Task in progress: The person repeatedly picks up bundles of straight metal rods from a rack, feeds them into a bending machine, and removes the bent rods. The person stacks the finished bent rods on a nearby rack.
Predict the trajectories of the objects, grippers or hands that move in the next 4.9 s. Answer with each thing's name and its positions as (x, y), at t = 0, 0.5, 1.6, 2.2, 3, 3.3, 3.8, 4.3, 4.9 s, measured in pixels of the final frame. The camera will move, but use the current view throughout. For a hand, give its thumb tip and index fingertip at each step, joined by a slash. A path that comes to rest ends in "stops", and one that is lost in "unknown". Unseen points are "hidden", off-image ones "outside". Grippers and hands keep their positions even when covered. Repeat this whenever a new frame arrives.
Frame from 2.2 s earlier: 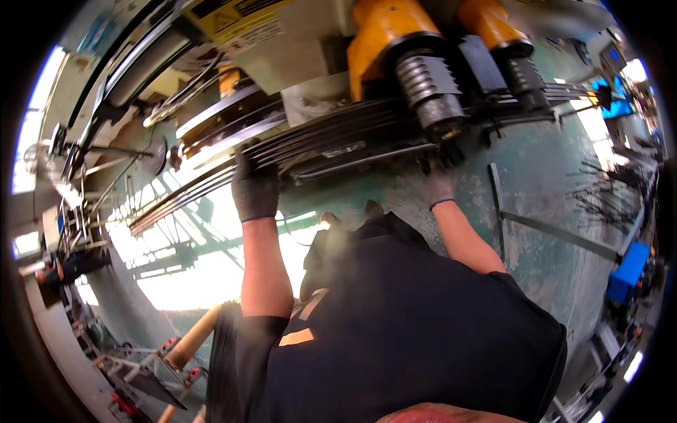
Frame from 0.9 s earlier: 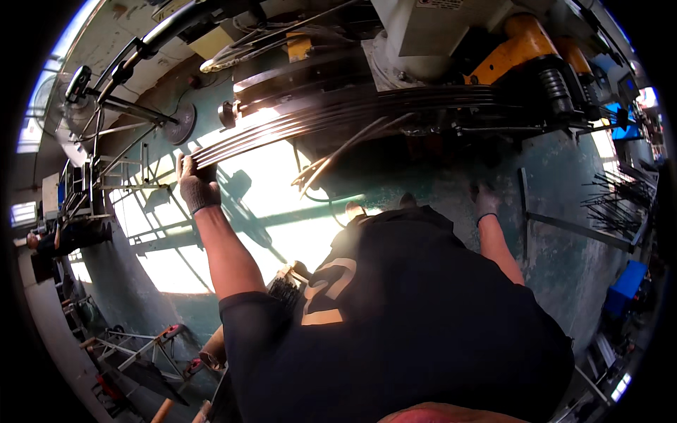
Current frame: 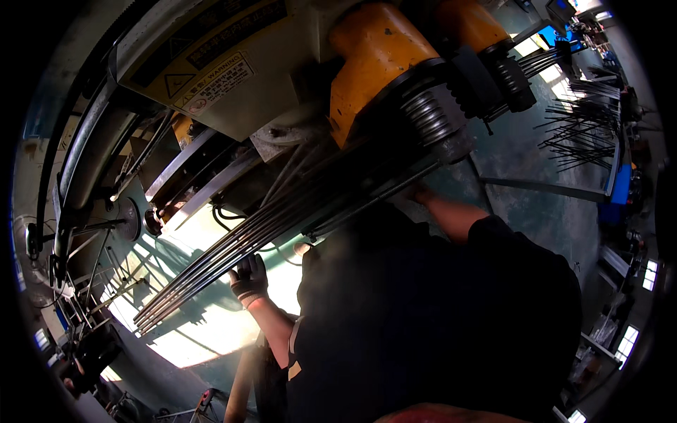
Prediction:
bundle of dark metal rods: (338, 174) (330, 148) (370, 132) (401, 132) (409, 96) (408, 96) (420, 102) (407, 101) (387, 100)
left hand: (228, 271)/(234, 257) (261, 240)/(262, 236) (159, 293)/(157, 253) unknown
right hand: (382, 179)/(380, 173) (409, 199)/(412, 197) (477, 101)/(462, 92) (461, 78)/(458, 65) (462, 72)/(456, 66) (460, 72)/(453, 68) (465, 74)/(456, 71) (456, 71)/(447, 70) (442, 81)/(435, 80)

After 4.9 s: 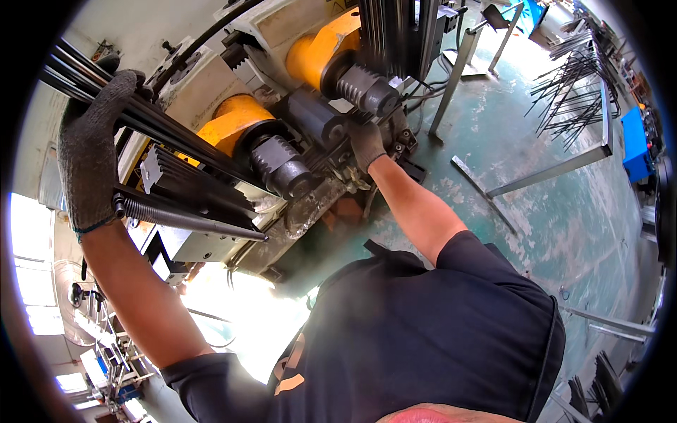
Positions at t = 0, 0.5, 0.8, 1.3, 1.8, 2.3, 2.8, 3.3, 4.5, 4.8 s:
bundle of dark metal rods: (235, 172) (240, 175) (241, 176) (409, 183) (589, 213) (587, 143) hidden hidden hidden hidden
left hand: (122, 89)/(127, 78) (118, 95)/(115, 86) (120, 101)/(120, 91) (78, 255)/(67, 205) (415, 249)/(416, 231) (516, 189)/(508, 180) (446, 297)/(434, 294) outside outside outside
right hand: (343, 121)/(344, 122) (337, 127)/(334, 126) (336, 133)/(332, 131) (394, 141)/(390, 141) (599, 170)/(597, 172) (598, 120)/(600, 119) (525, 199)/(525, 194) (412, 284)/(406, 271) (331, 416)/(323, 411) (332, 414)/(329, 409)

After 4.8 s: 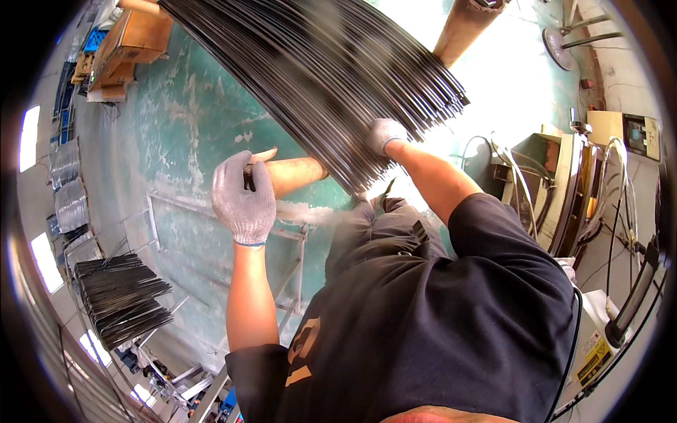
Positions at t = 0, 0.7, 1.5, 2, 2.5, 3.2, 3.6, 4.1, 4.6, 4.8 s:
bundle of dark metal rods: hidden hidden (373, 145) (361, 151) (443, 249) (496, 297) (515, 308) (524, 292) (524, 285) (524, 284)
left hand: (255, 166)/(253, 158) (253, 166)/(249, 159) (341, 127)/(350, 130) (354, 152)/(355, 156) (499, 309)/(503, 303) (575, 262)/(577, 261) (577, 270)/(572, 277) (588, 285)/(583, 294) (582, 281)/(579, 288) (572, 298)/(568, 303)
right hand: (373, 141)/(378, 138) (364, 136)/(371, 143) (444, 299)/(453, 300) (450, 326)/(449, 334) (456, 354)/(459, 351) (480, 395)/(480, 392) (499, 401)/(502, 398) (500, 390)/(502, 386) (500, 383)/(501, 377) (501, 383)/(501, 377)

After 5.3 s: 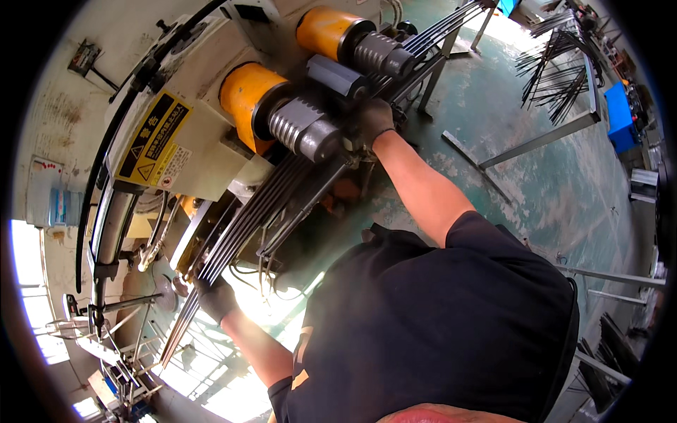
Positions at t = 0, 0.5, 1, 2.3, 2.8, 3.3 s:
bundle of dark metal rods: (286, 178) (296, 179) (284, 193) (259, 221) (295, 206) (295, 206)
left hand: (194, 276)/(194, 267) (199, 277)/(201, 266) (214, 261)/(218, 248) (168, 359)/(166, 345) (225, 346)/(227, 330) (267, 288)/(266, 286)
right hand: (351, 100)/(353, 104) (396, 119)/(391, 121) (372, 160)/(372, 158) (383, 228)/(387, 228) (368, 226)/(372, 219) (381, 201)/(376, 190)

